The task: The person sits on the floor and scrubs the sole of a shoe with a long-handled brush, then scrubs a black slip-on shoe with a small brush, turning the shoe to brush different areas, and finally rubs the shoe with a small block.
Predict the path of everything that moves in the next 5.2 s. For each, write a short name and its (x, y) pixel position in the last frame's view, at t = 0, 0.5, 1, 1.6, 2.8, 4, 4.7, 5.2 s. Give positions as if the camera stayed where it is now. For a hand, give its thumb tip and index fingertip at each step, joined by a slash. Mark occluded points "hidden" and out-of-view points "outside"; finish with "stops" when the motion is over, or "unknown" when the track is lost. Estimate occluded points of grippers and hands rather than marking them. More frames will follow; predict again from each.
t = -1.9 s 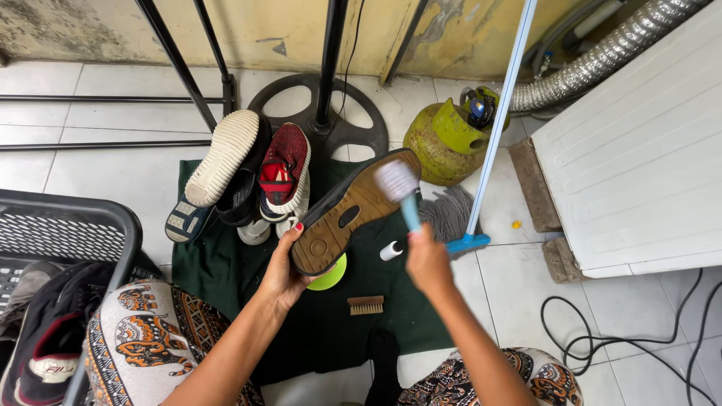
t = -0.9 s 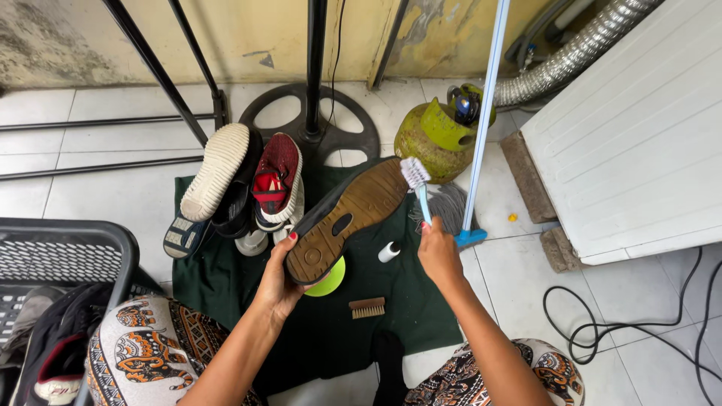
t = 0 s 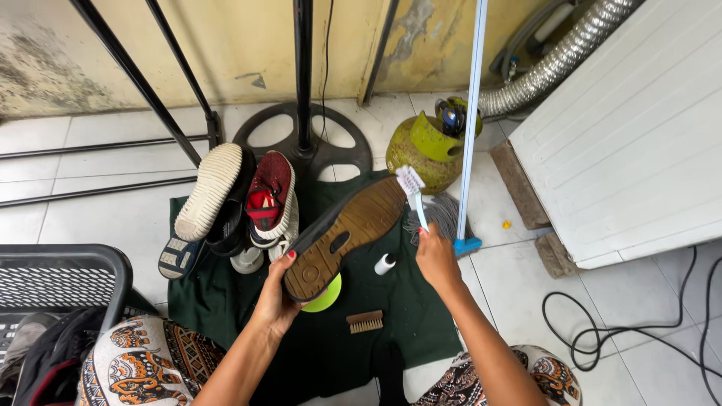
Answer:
black slip-on shoe with brown sole: (343, 237) (353, 236) (344, 233) (351, 235) (347, 231) (331, 207) (336, 207) (329, 213)
blue-handled scrub brush with white bristles: (419, 206) (424, 205) (410, 208) (360, 257) (423, 208) (381, 232) (361, 259) (361, 234)
left hand: (288, 254)/(298, 249) (299, 253)/(309, 250) (289, 254)/(297, 249) (293, 255)/(312, 252) (292, 250)/(302, 247) (287, 230)/(306, 227) (289, 230)/(310, 226) (289, 232)/(301, 229)
right hand: (417, 231)/(422, 235) (427, 232)/(431, 233) (414, 239)/(419, 239) (387, 275)/(394, 267) (426, 235)/(431, 236) (394, 257)/(400, 250) (376, 271)/(382, 264) (381, 258)/(371, 239)

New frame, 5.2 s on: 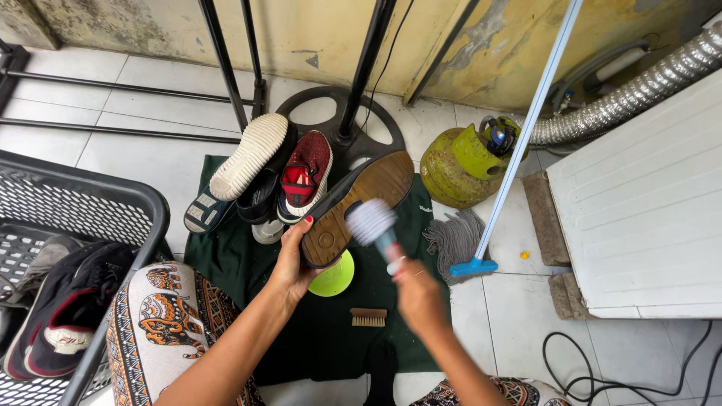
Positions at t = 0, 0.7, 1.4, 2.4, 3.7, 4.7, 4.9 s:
black slip-on shoe with brown sole: (355, 209) (365, 216) (378, 225) (369, 228) (350, 211) (351, 218) (349, 218)
blue-handled scrub brush with white bristles: (386, 242) (437, 218) (384, 251) (442, 217) (388, 232) (434, 210) (374, 236)
left hand: (304, 219)/(317, 218) (317, 223)/(314, 223) (310, 228)/(338, 234) (312, 232)/(333, 238) (290, 221)/(316, 226) stops
right hand: (402, 276)/(396, 251) (444, 254)/(439, 226) (410, 280)/(397, 262) (447, 252)/(443, 227) (406, 256)/(397, 236) (429, 247)/(433, 219) (382, 269)/(385, 243)

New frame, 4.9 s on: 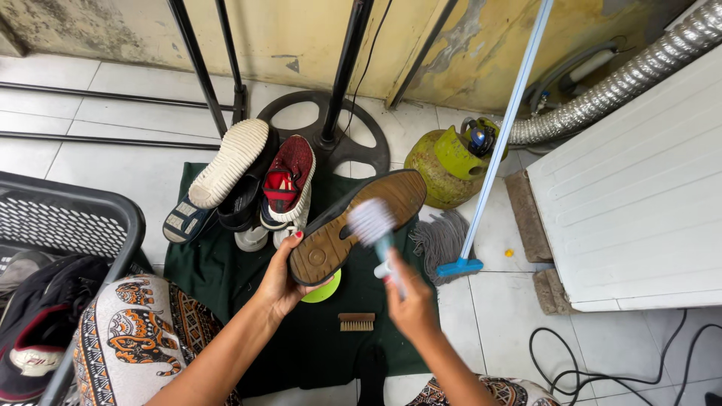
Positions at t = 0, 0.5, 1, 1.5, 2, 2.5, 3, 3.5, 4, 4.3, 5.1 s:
black slip-on shoe with brown sole: (354, 226) (355, 223) (354, 231) (357, 234) (352, 234) (348, 228) (334, 225) (339, 224) (339, 221) (343, 231) (340, 213)
blue-handled scrub brush with white bristles: (384, 245) (396, 241) (395, 243) (383, 249) (384, 252) (358, 264) (338, 280) (328, 284) (342, 275) (344, 265) (405, 228)
left hand: (297, 234)/(320, 236) (299, 231)/(317, 233) (305, 237)/(304, 233) (306, 239)/(305, 235) (303, 241)/(301, 234) (295, 234)/(297, 235) (289, 232)/(305, 234) (295, 229)/(318, 237) (295, 229)/(317, 236) (296, 238)/(319, 242) (291, 229)/(313, 230)
right hand: (393, 279)/(396, 252) (405, 284)/(408, 244) (410, 270)/(407, 244) (410, 274)/(409, 256) (409, 278)/(406, 262) (385, 286)/(384, 271) (360, 302)/(358, 287) (355, 302)/(352, 284) (368, 289)/(363, 272) (361, 289)/(358, 269) (413, 255)/(414, 243)

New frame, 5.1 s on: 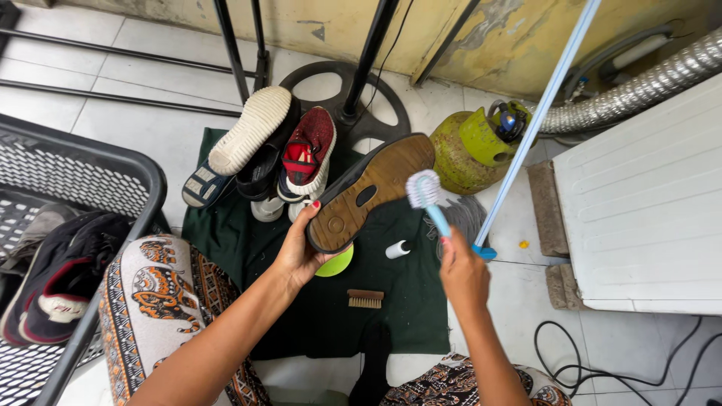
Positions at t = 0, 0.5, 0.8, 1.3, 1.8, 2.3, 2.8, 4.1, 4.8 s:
black slip-on shoe with brown sole: (367, 192) (367, 191) (365, 187) (380, 202) (379, 185) (384, 184) (381, 183) (396, 234) (323, 179)
blue-handled scrub brush with white bristles: (435, 213) (447, 205) (434, 203) (456, 197) (463, 197) (478, 192) (473, 194) (502, 208) (346, 229)
left hand: (315, 205)/(336, 208) (308, 199)/(330, 199) (306, 196)/(320, 194) (329, 211)/(323, 199) (355, 234)/(321, 179) (357, 239)/(325, 181) (353, 241)/(319, 179) (352, 262)/(343, 190) (330, 184)/(335, 193)
right hand: (442, 244)/(444, 231) (455, 230)/(461, 216) (451, 238)/(451, 222) (465, 230)/(462, 220) (473, 226)/(475, 212) (483, 224)/(481, 213) (480, 225)/(473, 217) (497, 210)/(476, 203) (368, 258)/(369, 238)

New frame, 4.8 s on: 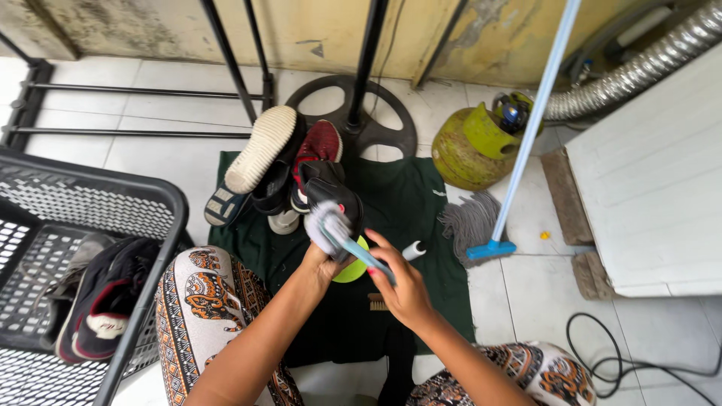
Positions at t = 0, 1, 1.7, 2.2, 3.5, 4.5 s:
black slip-on shoe with brown sole: (332, 203) (351, 198) (362, 215) (362, 224) (353, 218) (366, 233)
blue-handled scrub brush with white bristles: (353, 247) (395, 261) (421, 228) (428, 221) (407, 228) (420, 216)
left hand: (338, 208)/(344, 214) (334, 212)/(335, 200) (351, 241)/(341, 214) (354, 247)/(348, 222) (352, 238)/(344, 223) (363, 257)/(346, 227)
right hand: (374, 270)/(372, 253) (415, 278)/(409, 259) (442, 255)/(442, 235) (446, 247)/(448, 228) (421, 257)/(424, 240) (426, 249)/(419, 236)

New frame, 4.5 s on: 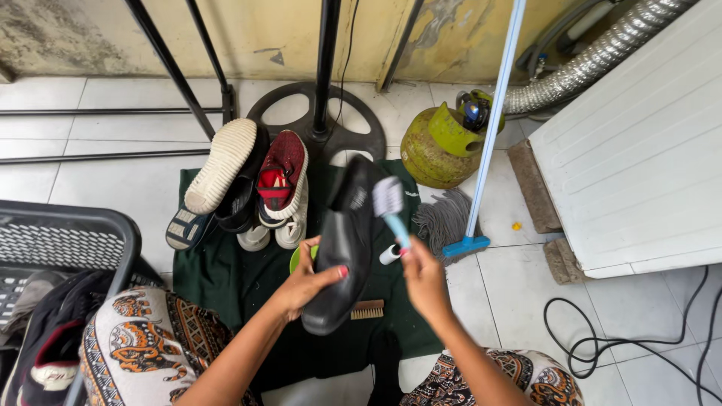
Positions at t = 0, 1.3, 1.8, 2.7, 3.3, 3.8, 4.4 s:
black slip-on shoe with brown sole: (344, 245) (325, 247) (295, 228) (276, 208) (291, 201) (300, 206) (305, 222)
blue-handled scrub brush with white bristles: (396, 223) (357, 230) (354, 245) (343, 276) (330, 303) (333, 297) (355, 262)
left hand: (343, 270)/(324, 241) (307, 222)/(311, 231) (275, 206)/(287, 222) (289, 224)/(276, 244) (277, 239)/(251, 252) (273, 241)/(248, 252) (272, 255)/(245, 260)
right hand: (404, 255)/(397, 243) (363, 270)/(373, 237) (368, 269)/(369, 261) (366, 288)/(369, 281) (355, 314)/(361, 311) (363, 305)/(368, 301) (378, 281)/(379, 281)

